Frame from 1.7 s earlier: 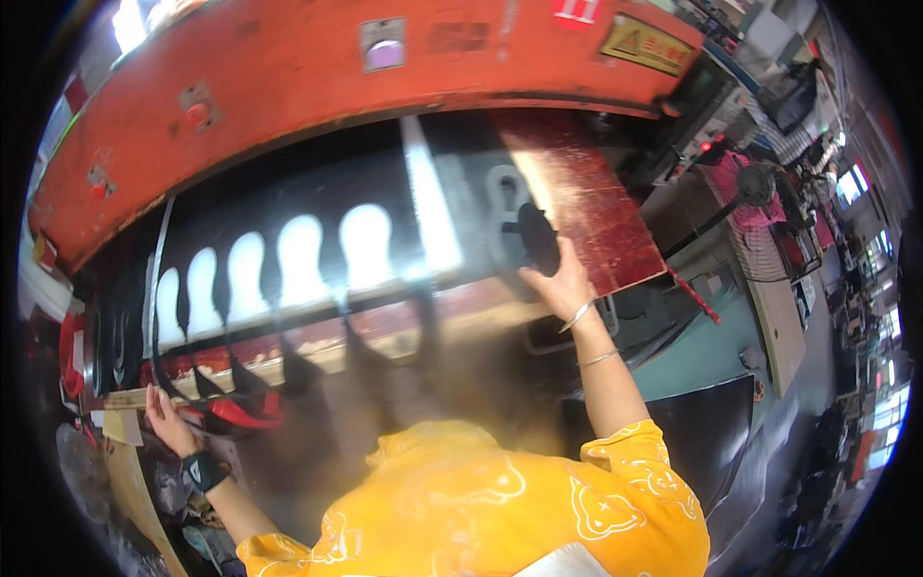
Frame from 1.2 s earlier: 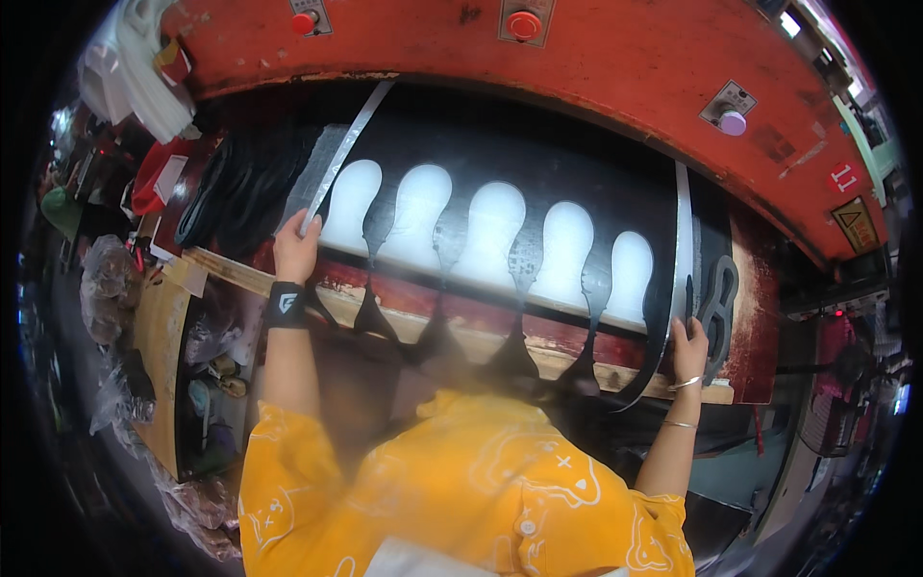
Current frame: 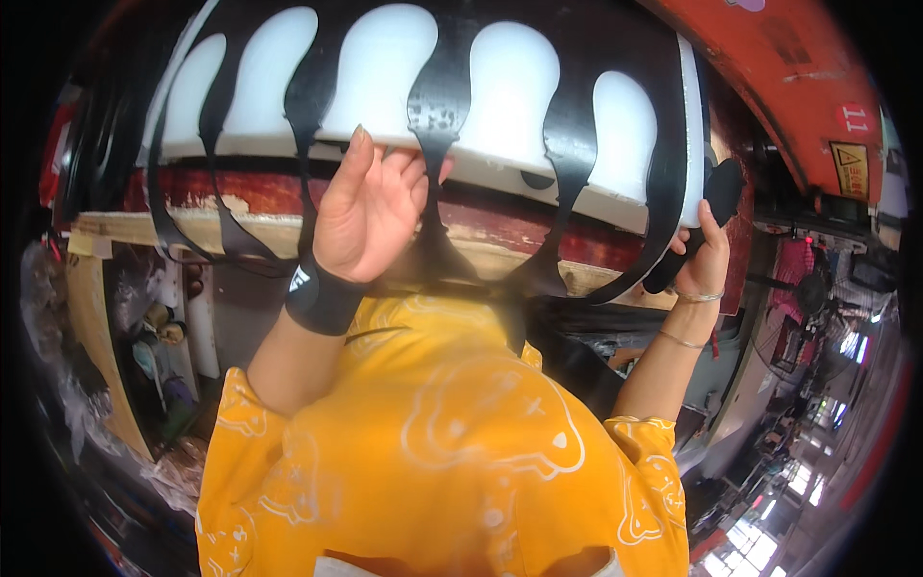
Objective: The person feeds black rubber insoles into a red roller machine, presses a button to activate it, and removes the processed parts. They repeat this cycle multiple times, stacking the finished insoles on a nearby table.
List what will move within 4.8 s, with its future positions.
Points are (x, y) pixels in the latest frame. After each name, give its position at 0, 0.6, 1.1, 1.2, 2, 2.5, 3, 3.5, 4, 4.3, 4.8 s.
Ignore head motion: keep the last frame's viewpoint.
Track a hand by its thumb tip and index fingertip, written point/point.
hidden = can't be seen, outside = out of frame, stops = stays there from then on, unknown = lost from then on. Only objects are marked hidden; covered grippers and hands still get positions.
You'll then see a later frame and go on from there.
large black rubber sheet: (440, 58) (435, 214) (473, 209) (457, 208) (480, 166) (506, 15) (564, 17) (552, 19) (448, 54) (416, 24) (407, 28)
small black rubber insert: (707, 216) (658, 191) hidden hidden hidden hidden hidden hidden hidden hidden hidden
left hand: (346, 143)/(404, 116) (339, 145)/(413, 107) (345, 151)/(392, 116) (355, 153)/(402, 116) (435, 100)/(503, 92) (403, 111)/(439, 115) (391, 125)/(403, 142) (392, 123)/(406, 132) (140, 98)/(140, 93) (181, 109)/(186, 95) (176, 119)/(182, 103)
right hand: (703, 201)/(688, 197) (666, 229)/(680, 190) (611, 32)/(608, 5) (618, 31)/(615, 7) (600, 11)/outside (685, 152)/(693, 126) (654, 179)/(664, 163) (646, 181)/(654, 176) (642, 195)/(658, 184) (656, 195)/(668, 195) (651, 192)/(671, 200)

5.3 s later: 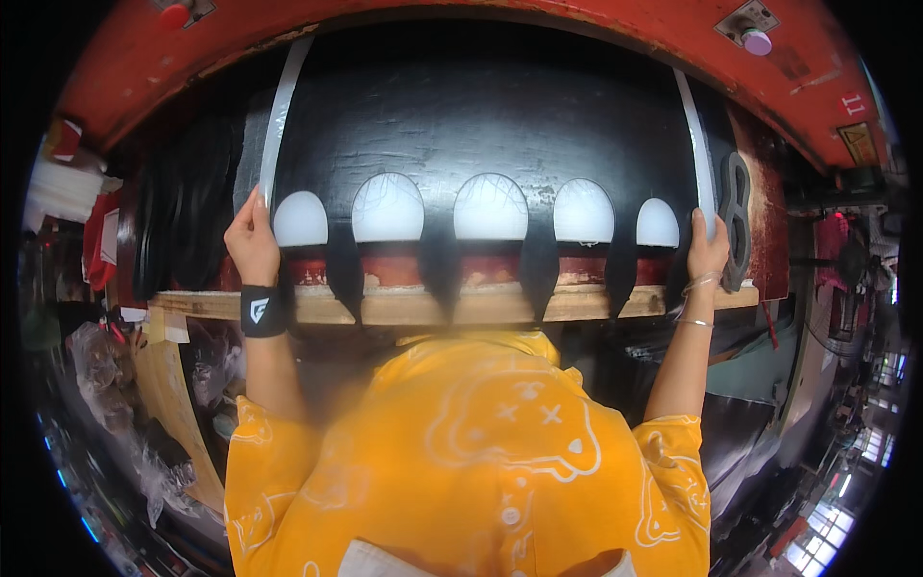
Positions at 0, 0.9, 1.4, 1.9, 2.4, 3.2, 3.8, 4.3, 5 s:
large black rubber sheet: (487, 130) (497, 129) (504, 123) (513, 121) (500, 124) (506, 113) (501, 123) stops
grey sole-shaped cutting die: (736, 216) (736, 216) (736, 216) (736, 216) (736, 216) (736, 216) (743, 207) (447, 88) (344, 92)
left hand: (259, 199)/(258, 185) (259, 247)/(236, 230) (265, 176)/(247, 160) (265, 167)/(249, 154) (281, 174)/(269, 158) (329, 145)/(322, 115) (355, 156)/(344, 125) (364, 171)/(352, 135) (340, 206)/(324, 189)
right hand: (696, 209)/(710, 211) (695, 253)/(698, 250) (689, 214)/(701, 208) (687, 217)/(702, 215) (692, 218)/(726, 208) (702, 196)/(714, 183) (733, 221)/(742, 193) (445, 153)/(452, 97) (349, 167)/(338, 115)

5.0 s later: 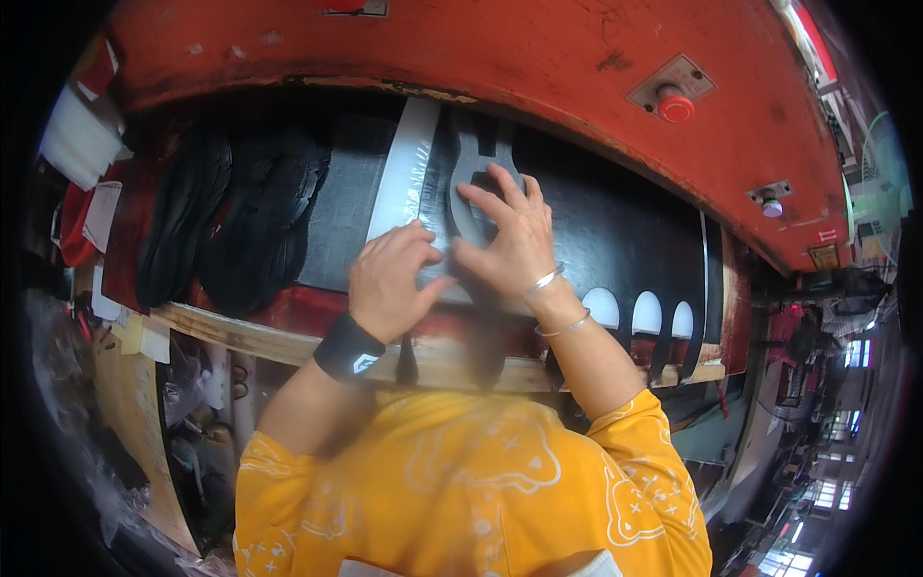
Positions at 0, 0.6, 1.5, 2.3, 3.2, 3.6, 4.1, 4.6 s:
grey sole-shaped cutting die: (483, 173) (478, 181) hidden hidden (537, 212) (533, 196) (545, 171) (545, 171)
red sliding table with wooden edge: (461, 335) (461, 327) (515, 223) (522, 229) (517, 361) (517, 361) (525, 267) (557, 232)
left hand: (445, 280)/(433, 259) (438, 274)/(425, 261) (495, 255)/(487, 216) (492, 257)/(488, 220) (469, 334)/(431, 253) (470, 308)/(433, 230) (524, 314)/(523, 290) (534, 258)/(528, 243)
right hand: (461, 244)/(465, 190) (564, 262)/(589, 207) (763, 201)/(785, 211) (584, 286)/(598, 258) (529, 298)/(531, 232) (521, 275)/(524, 214) (773, 187)/(795, 203) (599, 274)/(602, 251)

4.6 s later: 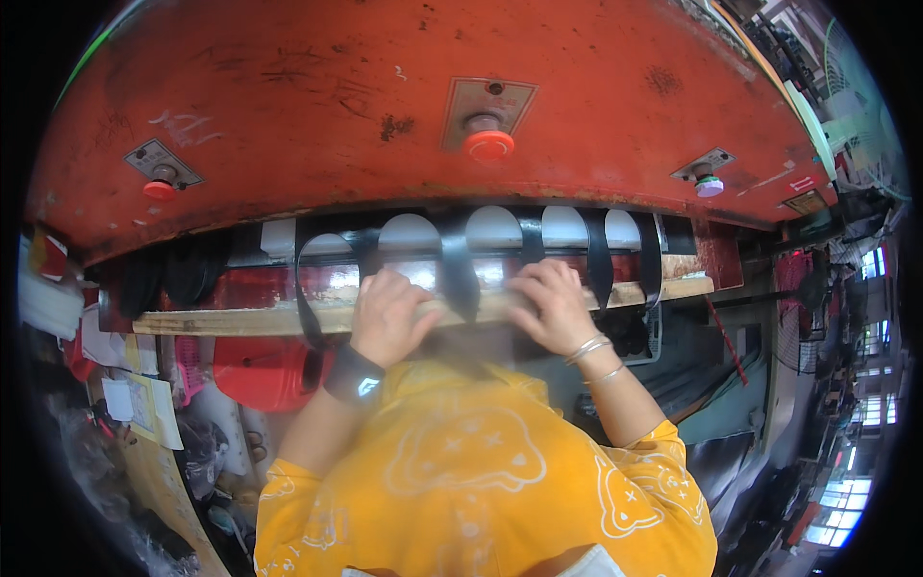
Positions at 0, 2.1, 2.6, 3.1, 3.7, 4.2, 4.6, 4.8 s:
grey sole-shaped cutting die: (427, 221) (427, 221) (444, 230) (459, 237) (480, 248) (546, 282) (543, 247) (547, 239)
red sliding table with wooden edge: (447, 286) (477, 339) (484, 277) (490, 282) (489, 397) (489, 397) (483, 393) (478, 360)
left hand: (436, 314)/(425, 301) (439, 365)/(435, 345) (432, 292)/(431, 271) (435, 295)/(431, 268) (473, 375)/(446, 307) (462, 404)/(428, 336) (453, 374)/(435, 336) (475, 389)/(469, 375)
right hand: (516, 311)/(515, 285) (704, 168)/(744, 173) (570, 282)/(573, 256) (542, 318)/(545, 284) (474, 320)/(482, 254) (542, 353)/(540, 303) (547, 292)/(558, 246) (671, 203)/(710, 188)

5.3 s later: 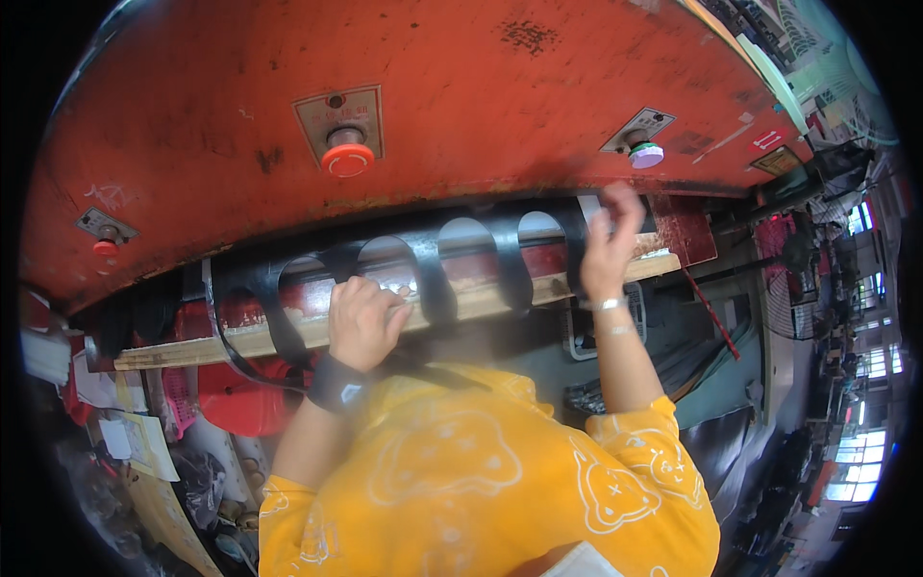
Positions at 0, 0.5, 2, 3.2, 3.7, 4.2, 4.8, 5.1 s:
grey sole-shaped cutting die: (473, 241) (473, 241) (473, 241) hidden hidden hidden (563, 388) (641, 405)
red sliding table with wooden edge: (411, 288) (426, 287) (474, 417) (474, 408) (475, 403) (476, 400) (524, 526) (524, 526)
left hand: (405, 310)/(398, 305) (399, 309)/(395, 302) (434, 443)/(428, 425) (438, 456)/(429, 452) (435, 455)/(428, 448) (435, 450)/(426, 442) (505, 530)/(502, 522) (564, 477)/(583, 457)
right hand: (586, 213)/(604, 193) (524, 301)/(535, 278) (579, 296)/(600, 252) (686, 342)/(744, 312) (598, 376)/(602, 368) (585, 397)/(598, 377) (552, 425)/(570, 384) (634, 435)/(648, 392)

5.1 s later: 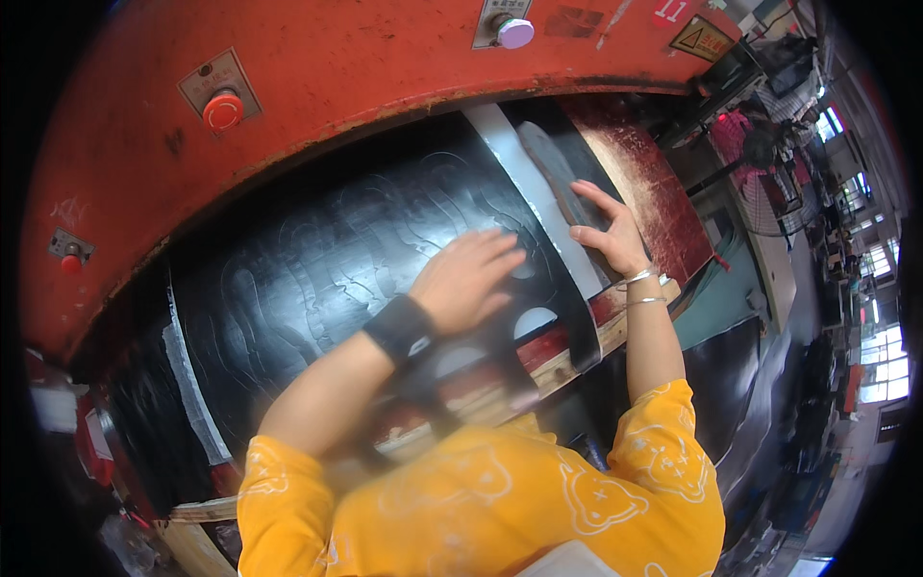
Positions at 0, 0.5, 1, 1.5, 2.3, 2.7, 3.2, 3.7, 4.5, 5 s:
large black rubber sheet: (361, 274) (361, 274) (360, 292) (350, 270) (365, 281) (366, 281) (380, 284) (388, 283) (388, 297) (390, 289)
grey sole-shaped cutting die: (565, 195) (600, 216) stops
black rubber insole: (473, 216) (499, 249) (513, 216) (507, 210) hidden hidden hidden hidden hidden hidden
black rubber insole: (392, 242) (392, 242) hidden hidden (446, 258) (447, 272) (267, 152) hidden hidden hidden
black rubber insole: (314, 281) (314, 281) (314, 281) (314, 281) (314, 281) (314, 281) (314, 281) (369, 300) hidden hidden
black rubber insole: (257, 314) (257, 314) (257, 314) (257, 314) (257, 314) (257, 314) (257, 314) (257, 314) (310, 335) (245, 296)
left hand: (502, 298)/(512, 259) (545, 322)/(559, 277) (486, 241)/(530, 216) (511, 209)/(500, 210) (476, 323)/(516, 287) (486, 370)/(528, 316) (180, 155)/(202, 133) (423, 395)/(458, 354) (322, 420)/(353, 379) (220, 340)/(216, 309)
right hand: (574, 234)/(573, 188) (589, 237)/(590, 214) (591, 236)/(573, 218) (571, 265)/(569, 245) (570, 259)/(570, 234) (535, 274)/(533, 256) (537, 274)/(536, 260) (532, 272)/(529, 258) stops

